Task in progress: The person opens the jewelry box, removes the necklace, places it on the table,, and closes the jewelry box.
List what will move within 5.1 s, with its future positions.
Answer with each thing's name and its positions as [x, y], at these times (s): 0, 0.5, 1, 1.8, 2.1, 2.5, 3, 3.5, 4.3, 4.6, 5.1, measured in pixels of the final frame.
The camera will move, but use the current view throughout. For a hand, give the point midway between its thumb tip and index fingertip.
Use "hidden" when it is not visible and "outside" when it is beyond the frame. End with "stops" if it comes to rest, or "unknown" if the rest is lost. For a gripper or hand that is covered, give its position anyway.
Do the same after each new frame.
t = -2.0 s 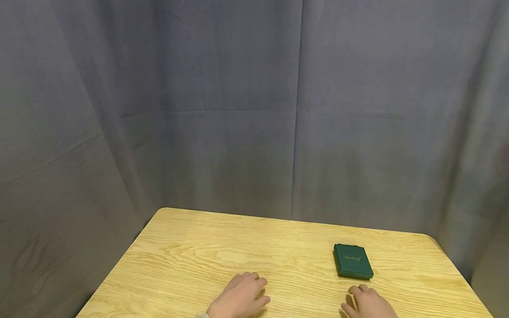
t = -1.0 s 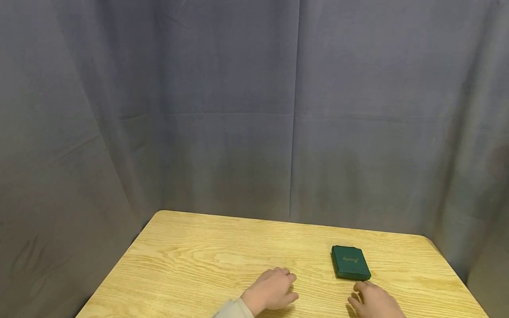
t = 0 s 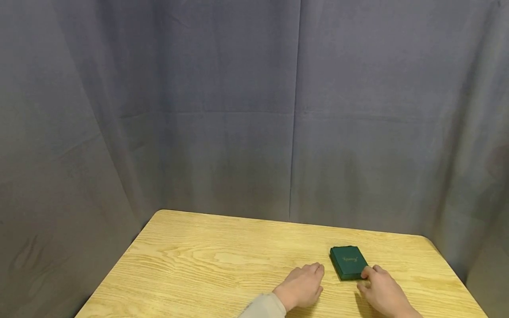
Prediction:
green jewelry box lid with gold lettering: [349, 261] [349, 261] [347, 260] [346, 261] [346, 263] [345, 264] [344, 267] [343, 269] [337, 274] [333, 276] [324, 280]
green jewelry box base with black lining: [349, 268] [349, 267] [348, 266] [347, 268] [347, 269] [346, 270] [345, 273] [344, 275] [337, 280] [333, 282] [324, 286]
left hand: [321, 271] [335, 272] [343, 272] [341, 271] [339, 271] [339, 271] [338, 271] [335, 273] [328, 275] unknown
right hand: [353, 276] [353, 267] [350, 259] [346, 259] [346, 261] [345, 263] [344, 266] [342, 269] [335, 273] [331, 275] [323, 279]

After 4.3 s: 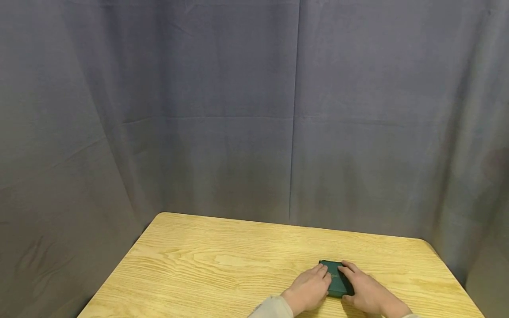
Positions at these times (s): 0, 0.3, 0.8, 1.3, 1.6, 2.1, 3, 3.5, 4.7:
green jewelry box lid with gold lettering: [336, 276] [332, 278] [324, 282] [317, 286] [312, 288] [307, 290] [295, 295] [290, 297] [289, 297]
green jewelry box base with black lining: [336, 283] [332, 285] [324, 289] [317, 293] [312, 294] [307, 296] [295, 301] [290, 303] [289, 303]
right hand: [334, 276] [330, 278] [322, 281] [316, 285] [313, 287] [307, 289] [297, 294] [291, 296] [292, 291]

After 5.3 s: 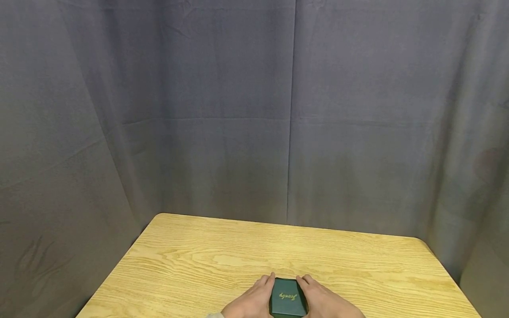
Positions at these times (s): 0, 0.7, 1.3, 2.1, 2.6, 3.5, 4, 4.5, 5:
green jewelry box lid with gold lettering: [288, 296] [289, 290] [289, 285] stops
green jewelry box base with black lining: [288, 302] [289, 296] [289, 291] stops
left hand: [280, 287] [279, 281] [278, 276] stops
right hand: [291, 290] [292, 284] [294, 281] stops

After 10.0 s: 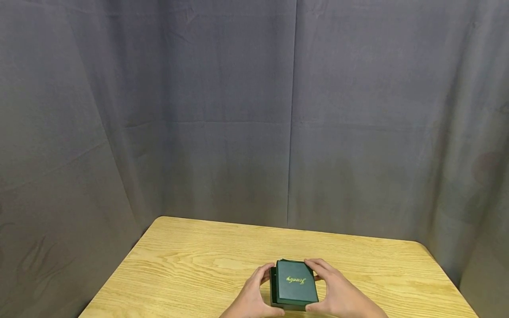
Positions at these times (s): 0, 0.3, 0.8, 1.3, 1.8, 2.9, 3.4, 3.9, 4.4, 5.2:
green jewelry box lid with gold lettering: [297, 281] [298, 280] [301, 281] [305, 281] [308, 281] [317, 280] [325, 282] [334, 283] [343, 286] [354, 294]
green jewelry box base with black lining: [287, 289] [286, 288] [286, 288] [286, 288] [285, 288] [282, 288] [280, 289] [277, 290] [273, 292] [267, 295]
left hand: [280, 276] [279, 276] [278, 276] [278, 276] [277, 277] [275, 277] [272, 277] [269, 278] [266, 280] [261, 284]
right hand: [301, 275] [302, 275] [306, 275] [309, 274] [312, 275] [321, 275] [328, 276] [337, 276] [345, 280] [356, 286]

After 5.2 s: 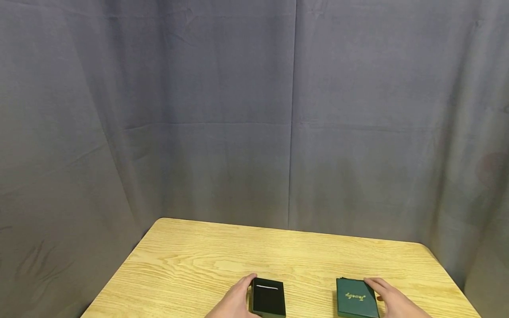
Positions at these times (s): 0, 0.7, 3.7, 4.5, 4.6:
green jewelry box lid with gold lettering: [356, 297] [360, 302] [357, 303] [347, 302] [347, 302]
right hand: [359, 289] [363, 293] [355, 293] [328, 279] [325, 279]

